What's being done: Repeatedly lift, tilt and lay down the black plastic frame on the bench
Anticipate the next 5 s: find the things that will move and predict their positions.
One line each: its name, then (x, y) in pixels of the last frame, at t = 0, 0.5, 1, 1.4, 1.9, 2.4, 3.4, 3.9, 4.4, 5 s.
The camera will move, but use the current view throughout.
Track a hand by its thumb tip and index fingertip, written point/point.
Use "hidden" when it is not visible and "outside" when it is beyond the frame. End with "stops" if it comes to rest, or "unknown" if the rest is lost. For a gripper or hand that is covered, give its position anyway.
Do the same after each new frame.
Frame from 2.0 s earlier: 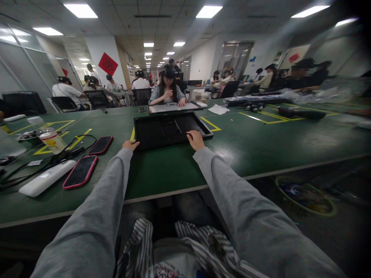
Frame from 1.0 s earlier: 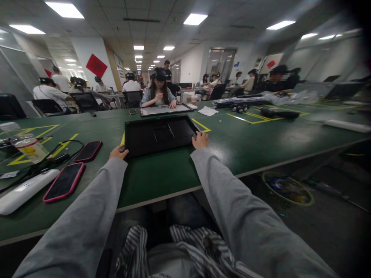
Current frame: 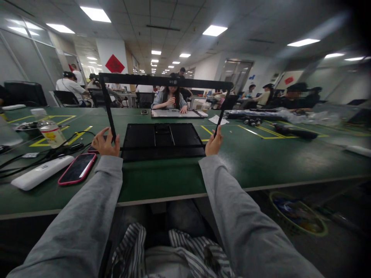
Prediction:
black plastic bezel frame: (166, 117) (163, 138) (163, 139) (163, 140) (163, 140) (163, 140) (163, 140) (163, 140) (163, 141) (163, 127)
left hand: (119, 136)/(112, 129) (124, 145)/(124, 145) (124, 146)/(124, 145) (125, 147)/(124, 147) (125, 147)/(122, 147) (125, 147)/(122, 148) (125, 146)/(121, 147) (125, 146)/(122, 148) (125, 146)/(122, 148) (121, 140)/(118, 135)
right hand: (214, 136)/(220, 125) (203, 145)/(202, 137) (202, 145)/(202, 138) (203, 146)/(202, 139) (203, 146)/(203, 139) (202, 144)/(202, 139) (202, 144)/(203, 139) (202, 145)/(202, 139) (203, 145)/(203, 139) (209, 138)/(211, 128)

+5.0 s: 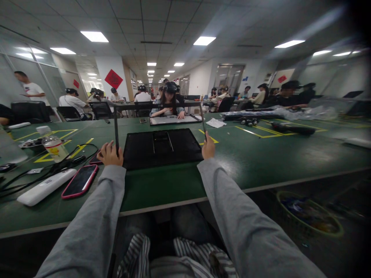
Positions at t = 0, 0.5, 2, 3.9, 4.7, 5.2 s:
black plastic bezel frame: (160, 134) (162, 130) (162, 146) (168, 145) (163, 129) (163, 136)
left hand: (121, 150)/(118, 145) (120, 148)/(114, 140) (125, 155)/(124, 157) (133, 158)/(132, 155) (122, 147)/(117, 143) (125, 149)/(122, 144)
right hand: (206, 142)/(206, 132) (210, 140)/(213, 129) (202, 150)/(200, 143) (201, 148)/(199, 144) (212, 141)/(214, 131) (208, 144)/(209, 133)

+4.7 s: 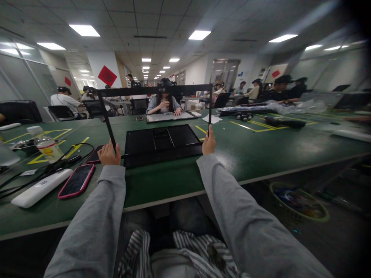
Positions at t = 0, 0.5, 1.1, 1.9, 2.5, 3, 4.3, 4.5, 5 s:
black plastic bezel frame: (159, 126) (159, 133) (162, 143) (162, 144) (162, 143) (157, 135) (158, 143) (157, 141) (155, 133)
black plastic monitor back cover: (162, 144) (162, 144) (162, 144) (162, 145) (162, 144) (157, 136) (158, 144) stops
left hand: (118, 145)/(113, 141) (121, 147)/(118, 142) (125, 153)/(124, 153) (127, 153)/(121, 147) (148, 165)/(146, 161) (143, 152)/(141, 149) (123, 153)/(122, 152) (121, 150)/(121, 148) (117, 146)/(114, 141)
right hand: (208, 137)/(210, 126) (204, 139)/(205, 129) (202, 146)/(200, 140) (200, 146)/(200, 140) (181, 159)/(181, 154) (171, 147)/(171, 144) (197, 145)/(196, 138) (198, 143)/(197, 137) (200, 140)/(200, 130)

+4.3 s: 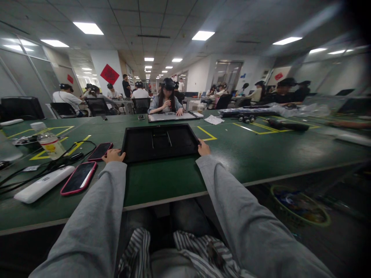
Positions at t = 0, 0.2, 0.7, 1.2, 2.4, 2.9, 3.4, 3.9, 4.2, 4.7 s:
black plastic bezel frame: (161, 143) (160, 141) (159, 133) (161, 141) stops
left hand: (125, 152)/(124, 151) (124, 149)/(123, 147) (120, 145)/(117, 140) (124, 150)/(124, 148) stops
right hand: (199, 146)/(199, 139) (200, 144)/(199, 138) (203, 141)/(203, 131) (200, 144)/(201, 137) (200, 146)/(199, 140) stops

